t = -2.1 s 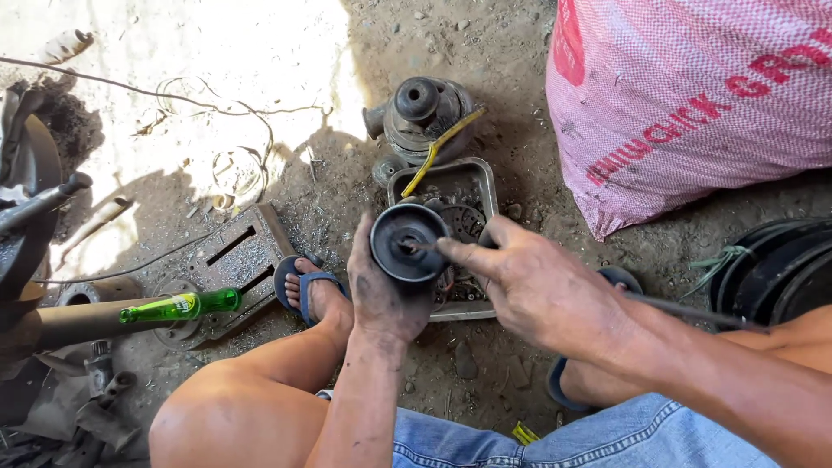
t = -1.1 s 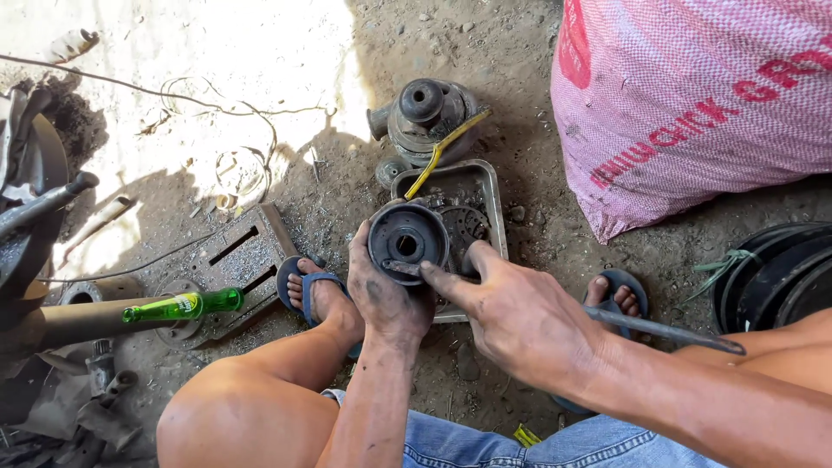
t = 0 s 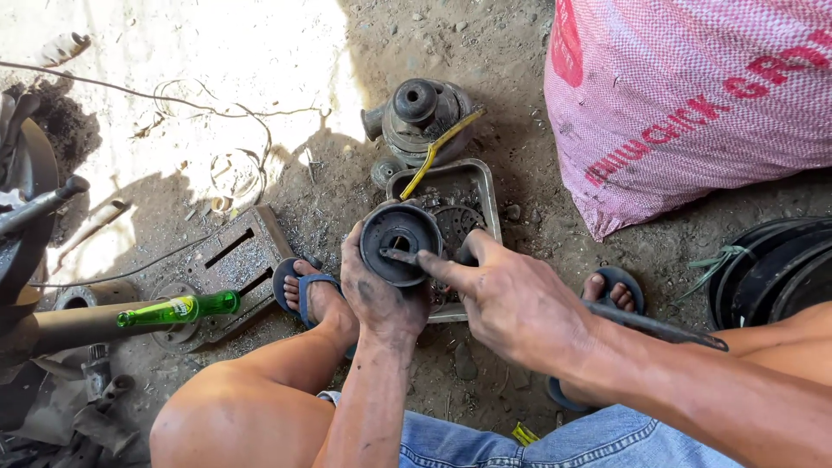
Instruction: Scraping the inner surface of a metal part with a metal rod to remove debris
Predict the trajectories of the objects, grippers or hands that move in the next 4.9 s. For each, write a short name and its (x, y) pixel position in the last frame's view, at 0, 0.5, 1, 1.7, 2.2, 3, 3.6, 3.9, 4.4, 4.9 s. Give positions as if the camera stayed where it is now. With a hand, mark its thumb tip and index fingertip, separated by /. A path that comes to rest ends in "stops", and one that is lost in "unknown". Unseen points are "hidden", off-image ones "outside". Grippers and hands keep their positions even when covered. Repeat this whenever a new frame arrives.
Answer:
left hand: (361, 231)/(376, 223) (385, 242)/(369, 222) (366, 228)/(384, 224) (406, 246)/(362, 220) (409, 246)/(363, 220) (382, 241)/(368, 220) (366, 227)/(388, 209) (359, 218)/(395, 194) (359, 226)/(380, 211) (357, 228)/(379, 216)
right hand: (463, 283)/(420, 256) (462, 282)/(418, 255) (459, 285)/(414, 253) (460, 283)/(417, 255) (461, 285)/(417, 257) (464, 274)/(423, 243) (466, 259)/(436, 231) (460, 285)/(416, 255) (454, 278)/(408, 243) (458, 282)/(413, 244)

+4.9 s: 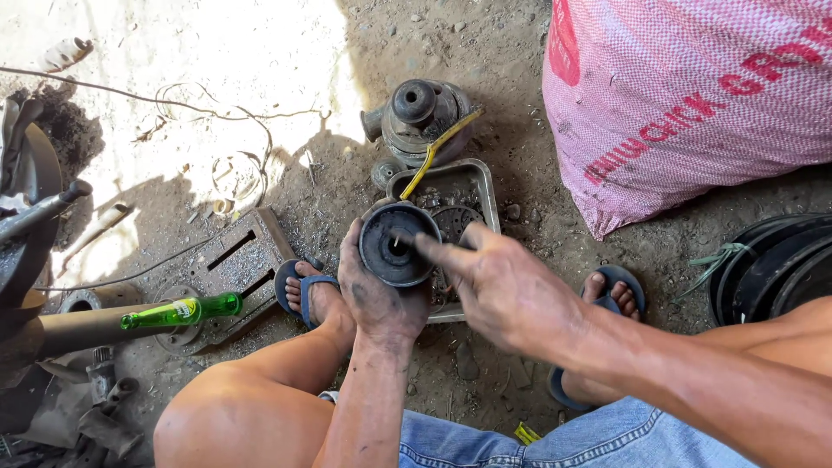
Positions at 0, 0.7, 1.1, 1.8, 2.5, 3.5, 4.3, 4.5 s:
left hand: (354, 229)/(375, 217) (358, 226)/(385, 209) (351, 223)/(384, 205) (339, 244)/(351, 226) (332, 237)/(347, 213) (424, 239)/(347, 218) (362, 220)/(388, 222) (361, 223)/(389, 211)
right hand: (454, 281)/(409, 245) (457, 276)/(415, 247) (455, 300)/(409, 269) (428, 306)/(391, 275) (421, 296)/(390, 274) (438, 250)/(414, 229) (433, 284)/(399, 272) (438, 279)/(402, 264)

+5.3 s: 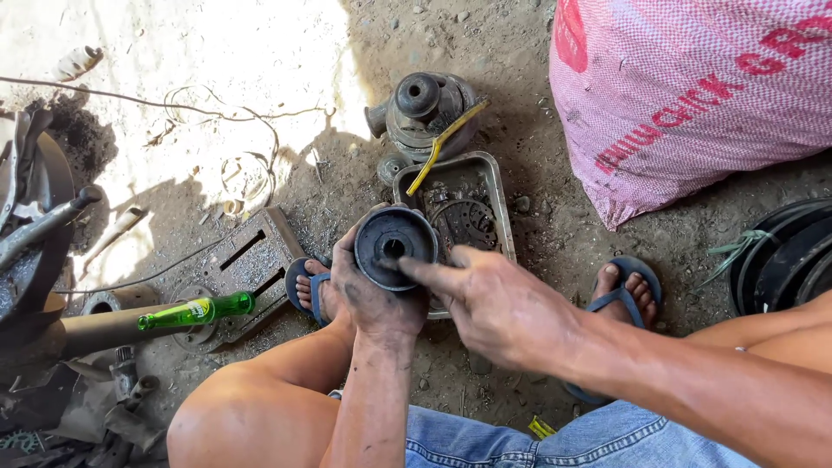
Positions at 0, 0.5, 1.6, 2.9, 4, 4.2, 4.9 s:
left hand: (361, 217)/(385, 225) (359, 219)/(377, 240) (360, 216)/(377, 226) (399, 241)/(368, 224) (335, 222)/(352, 208) (325, 192)/(295, 196) (389, 240)/(376, 257)
right hand: (438, 277)/(407, 266) (439, 276)/(405, 265) (440, 273)/(406, 261) (485, 258)/(429, 225) (516, 182)/(491, 154) (572, 156)/(541, 127) (556, 239)/(563, 236)

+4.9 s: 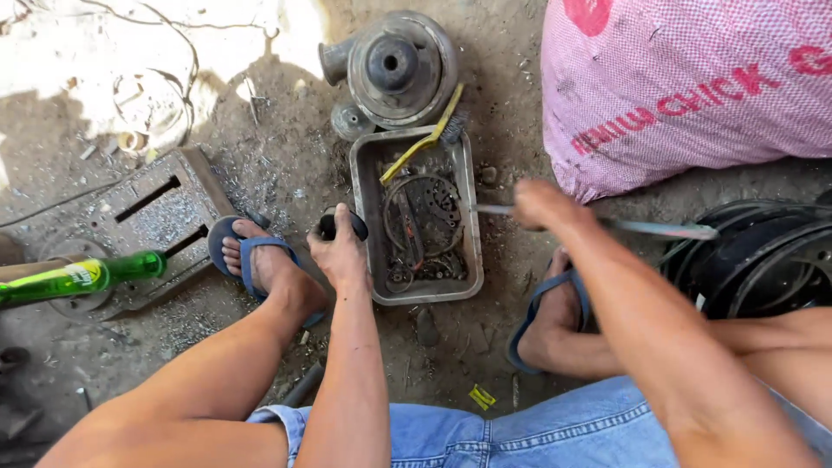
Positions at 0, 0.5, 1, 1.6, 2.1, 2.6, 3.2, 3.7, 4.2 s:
left hand: (344, 205)/(326, 222) (333, 195)/(362, 208) (406, 185)/(445, 215) (409, 188)/(427, 216) (412, 219)/(430, 198) (415, 250)/(433, 197) (350, 193)/(406, 173) (397, 201)/(404, 216) (405, 209)/(421, 216)
right hand: (521, 216)/(527, 214) (500, 215)/(503, 211) (567, 240)/(488, 199) (505, 243)/(449, 192) (504, 248)/(443, 210) (508, 262)/(443, 213) (524, 230)/(488, 196) (497, 241)/(450, 206) (482, 241)/(454, 213)

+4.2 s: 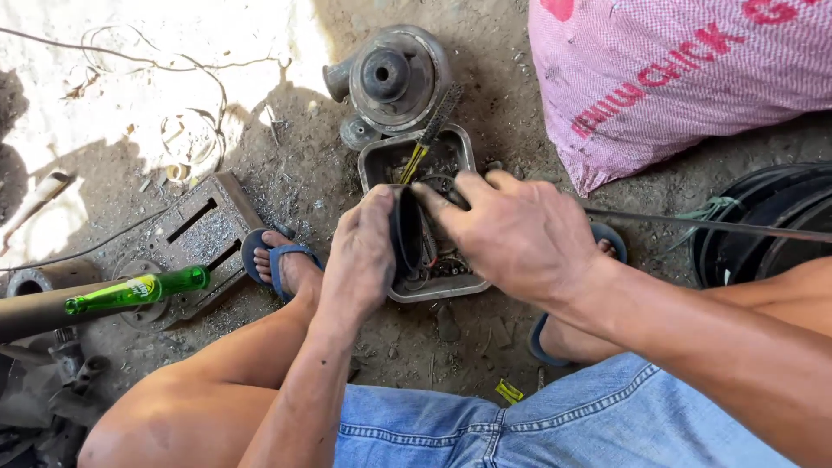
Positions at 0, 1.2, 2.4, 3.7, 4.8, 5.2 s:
left hand: (385, 201)/(402, 207) (370, 190)/(390, 201) (375, 186)/(388, 220) (349, 191)/(399, 200) (342, 205)/(380, 171) (301, 188)/(347, 201)
right hand: (450, 221)/(423, 199) (458, 211)/(417, 186) (464, 246)/(429, 229) (482, 224)/(435, 198) (479, 214)/(428, 214) (485, 208)/(448, 194)

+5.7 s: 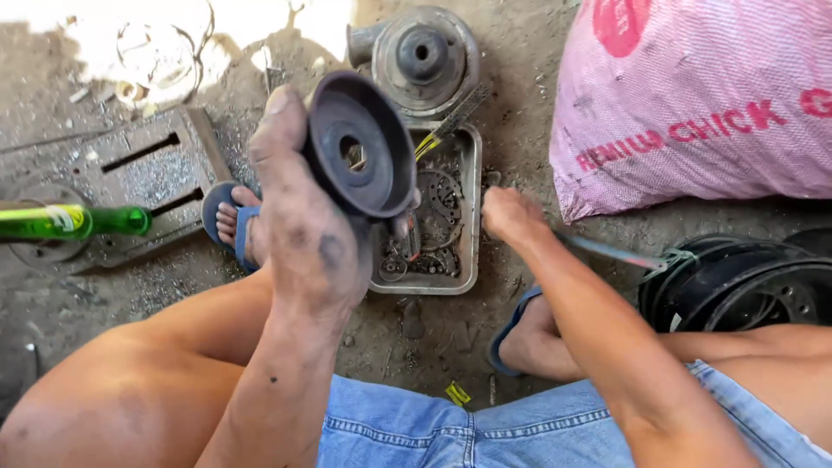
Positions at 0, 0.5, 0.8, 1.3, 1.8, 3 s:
left hand: (278, 99)/(329, 129) (381, 142)/(440, 173) (424, 183)/(429, 167) (433, 154)/(442, 192) (456, 173)/(470, 182) (434, 159)/(443, 191)
right hand: (513, 214)/(504, 228) (561, 167)/(528, 142) (515, 206)/(483, 167) (495, 207)/(484, 184) (504, 244)/(479, 233) (504, 225)/(478, 203)

